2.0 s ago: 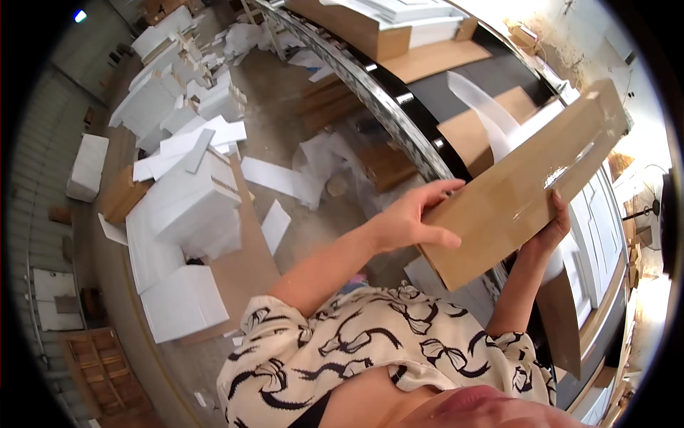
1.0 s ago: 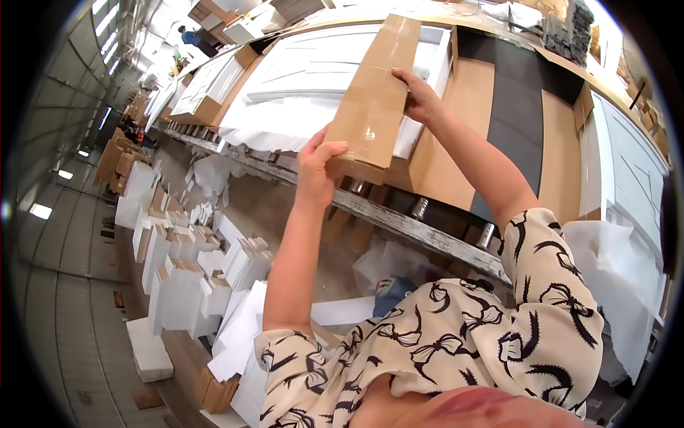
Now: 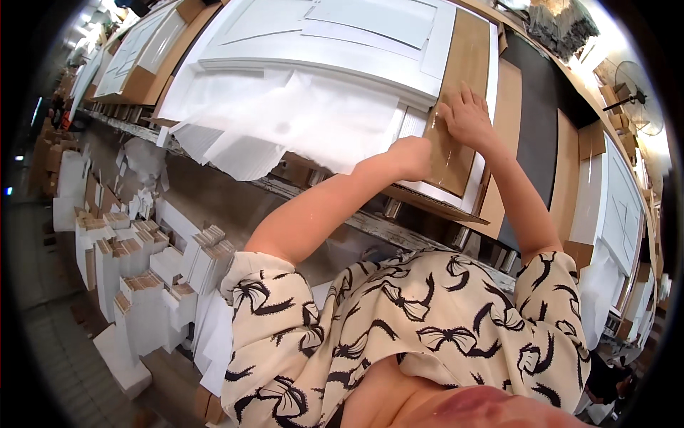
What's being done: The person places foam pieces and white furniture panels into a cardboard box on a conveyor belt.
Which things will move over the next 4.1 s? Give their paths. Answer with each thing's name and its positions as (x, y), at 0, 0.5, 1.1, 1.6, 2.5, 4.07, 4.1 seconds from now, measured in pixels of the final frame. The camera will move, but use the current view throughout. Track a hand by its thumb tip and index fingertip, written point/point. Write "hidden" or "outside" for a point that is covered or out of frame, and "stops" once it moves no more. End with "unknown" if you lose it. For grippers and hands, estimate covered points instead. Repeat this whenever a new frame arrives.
long brown taped cardboard box: (461, 102) (448, 97) (451, 95) (440, 96) (422, 77) hidden hidden
thin white foam sheet: (273, 123) (275, 141) (285, 133) (272, 137) (256, 89) hidden hidden
left hand: (424, 169)/(417, 163) (284, 110)/(278, 97) (266, 116)/(249, 95) (205, 82)/(197, 86) (351, 106)/(348, 96) (295, 333)/(292, 332) (277, 321)/(274, 319)
right hand: (443, 108)/(453, 85) (425, 107)/(442, 83) (436, 107)/(451, 85) (418, 100)/(436, 79) (392, 99)/(404, 84) (307, 272)/(306, 268) (298, 269)/(298, 266)

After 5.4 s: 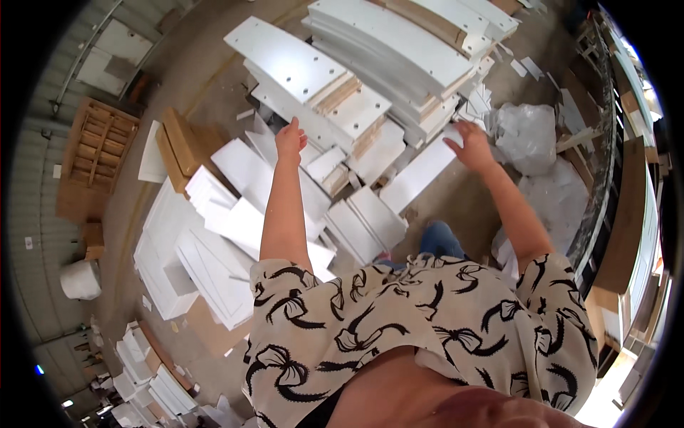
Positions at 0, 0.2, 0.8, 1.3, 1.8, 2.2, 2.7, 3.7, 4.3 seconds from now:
long white panel with drilled holes: (286, 62) (286, 62) (318, 75) (344, 94) (349, 123) (336, 110) (278, 68) stops
long white panel with drilled holes: (390, 37) (390, 37) (390, 37) (406, 47) (364, 92) (347, 107) (284, 68) stops
short white panel with four holes: (454, 13) (454, 13) (454, 13) (454, 13) (454, 13) (454, 13) (452, 1) (436, 82) (381, 100)
short white panel with four holes: (492, 15) (492, 15) (492, 15) (492, 15) (492, 15) (492, 15) (471, 12) (437, 32) (379, 99)
left hand: (294, 117)/(299, 125) (289, 106)/(292, 118) (340, 148)/(339, 157) (361, 123)/(352, 130) (364, 122)/(361, 131) (367, 122)/(355, 129) (457, 39)/(430, 40) (430, 149)/(411, 153) (394, 149)/(372, 155)
right hand: (446, 140)/(455, 125) (439, 91)/(455, 68) (460, 106)/(466, 81) (451, 78)/(455, 92) (423, 106)/(433, 115) (467, 30)/(473, 23) (503, 37)/(507, 25) (477, 41)/(475, 46) (393, 58)/(405, 67)

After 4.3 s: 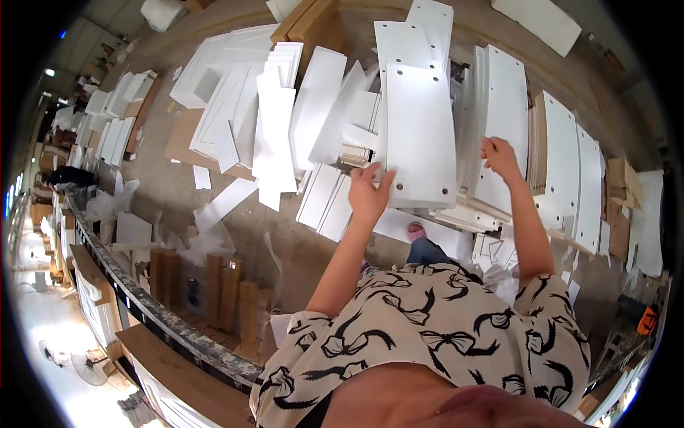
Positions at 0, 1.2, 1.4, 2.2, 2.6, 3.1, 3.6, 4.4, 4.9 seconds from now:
long white panel with drilled holes: (404, 43) (408, 128) (376, 171) (240, 380) (191, 412) (217, 408) (226, 410) (252, 374) hidden
long white panel with drilled holes: (406, 48) (416, 103) (395, 138) (216, 348) (185, 419) (211, 405) (223, 404) (232, 403) (235, 373)
short white panel with four holes: (413, 134) (380, 163) (348, 216) (258, 393) outside (235, 423) (245, 425) (239, 427) outside
short white panel with four holes: (420, 136) (384, 181) (357, 231) (281, 392) outside outside outside outside outside
left hand: (390, 178)/(372, 162) (351, 219)/(344, 217) (312, 289)/(304, 282) outside outside outside outside outside outside
right hand: (484, 135)/(484, 153) (411, 50)/(425, 49) (409, 65)/(417, 76) (173, 235)/(182, 237) (109, 349)/(112, 342) (156, 368)/(157, 361) (162, 367)/(163, 360) (161, 368)/(164, 365) (169, 367)/(165, 362)

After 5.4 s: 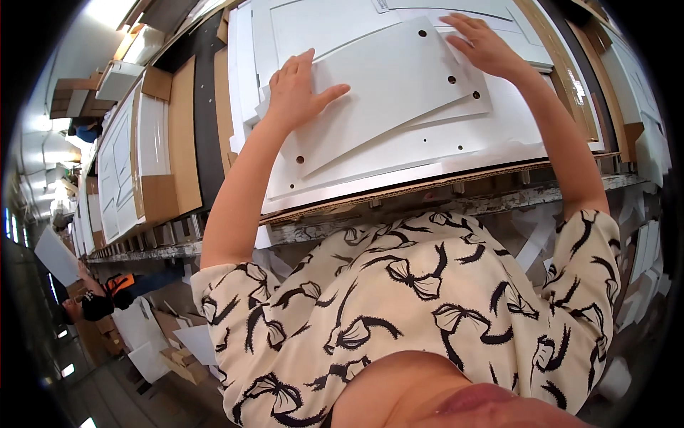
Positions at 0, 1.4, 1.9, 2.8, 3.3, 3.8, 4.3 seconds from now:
thin white foam sheet: (502, 153) hidden (464, 148) hidden hidden hidden hidden
long white panel with drilled holes: (427, 144) (426, 133) (343, 94) stops
short white panel with four holes: (401, 107) (373, 113) (331, 81) stops
short white panel with four holes: (369, 94) (352, 113) (312, 82) stops
small white grooved panels: hidden hidden hidden (444, 335) (444, 335) (440, 317) (437, 320)
left hand: (343, 89)/(311, 55) (348, 136)/(327, 108) (510, 138)/(509, 130) (566, 160)/(566, 151) (438, 284)/(441, 281) (439, 295)/(453, 299) (433, 285)/(437, 279)
right hand: (453, 40)/(445, 17) (533, 119)/(533, 96) (552, 121)/(548, 115) (423, 303)/(424, 304) (396, 307)/(385, 310) (417, 305)/(406, 301) (414, 317)/(413, 315)

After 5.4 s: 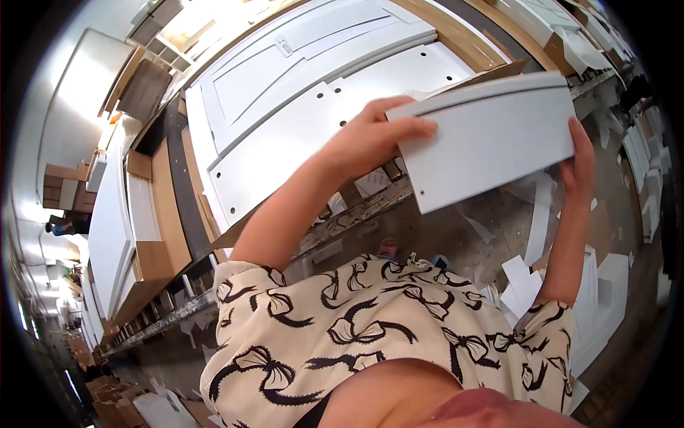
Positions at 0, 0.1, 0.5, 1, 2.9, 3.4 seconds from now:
small white grooved panels: (486, 139) (454, 91) (411, 88) (388, 115) hidden hidden
left hand: (434, 124)/(436, 125) (393, 78)/(394, 76) (362, 98)/(350, 93) (336, 142)/(322, 132) (305, 354)/(309, 352) (296, 326)/(296, 325)
right hand: (571, 121)/(560, 110) (540, 73)/(532, 69) (463, 57)/(466, 59) (414, 80)/(406, 71) (276, 301)/(276, 298) (258, 236)/(254, 224)

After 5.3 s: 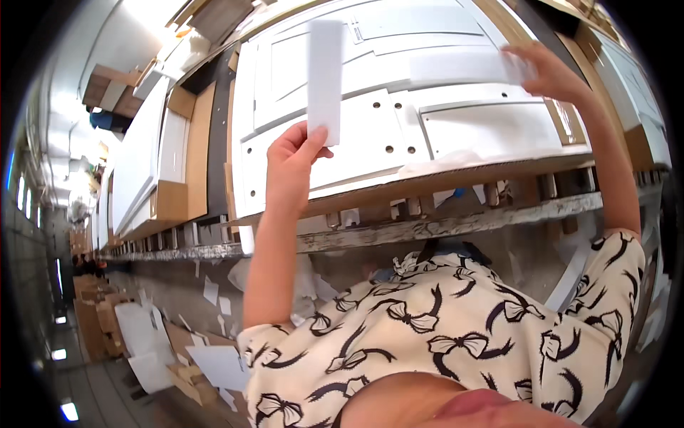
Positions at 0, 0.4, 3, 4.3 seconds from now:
white foam strip: (325, 83) (372, 96) hidden hidden
white foam strip: (470, 68) (455, 92) hidden hidden
left hand: (326, 134)/(330, 126) (367, 124)/(361, 121) (571, 331)/(571, 329) outside
right hand: (523, 86)/(496, 54) (508, 91)/(484, 76) (498, 373)/(494, 375) outside

